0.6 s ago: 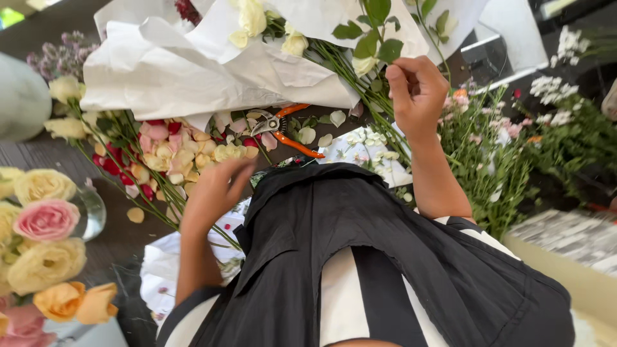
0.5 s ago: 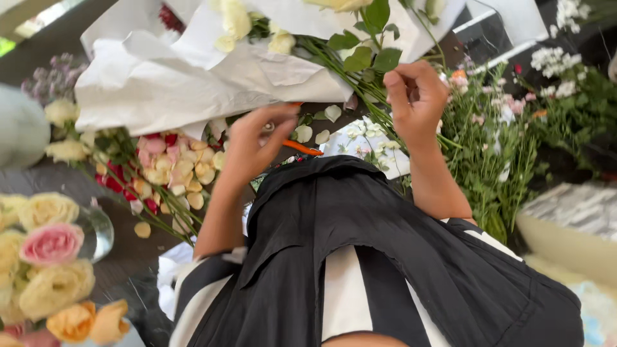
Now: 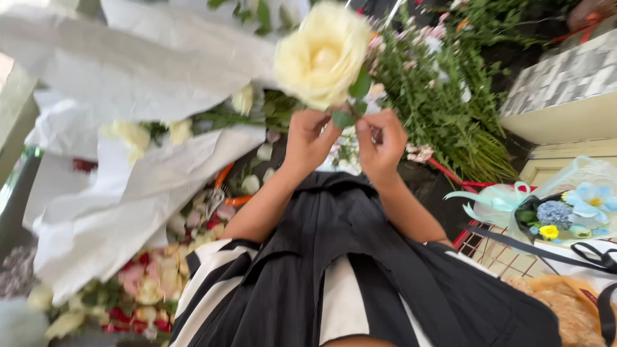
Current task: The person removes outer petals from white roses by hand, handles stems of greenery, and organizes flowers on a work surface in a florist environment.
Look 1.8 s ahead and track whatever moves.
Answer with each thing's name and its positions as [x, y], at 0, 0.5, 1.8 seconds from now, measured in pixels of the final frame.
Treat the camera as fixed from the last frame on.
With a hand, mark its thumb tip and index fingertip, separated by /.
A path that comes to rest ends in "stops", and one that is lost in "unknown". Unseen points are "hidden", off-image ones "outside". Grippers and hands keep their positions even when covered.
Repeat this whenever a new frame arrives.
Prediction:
white rose with leafy stem: [325, 64] [370, 78] [411, 76]
left hand: [351, 104]/[353, 98] [396, 101]/[391, 122] [396, 99]/[391, 102]
right hand: [362, 119]/[361, 119] [390, 123]/[389, 122] [411, 108]/[416, 111]

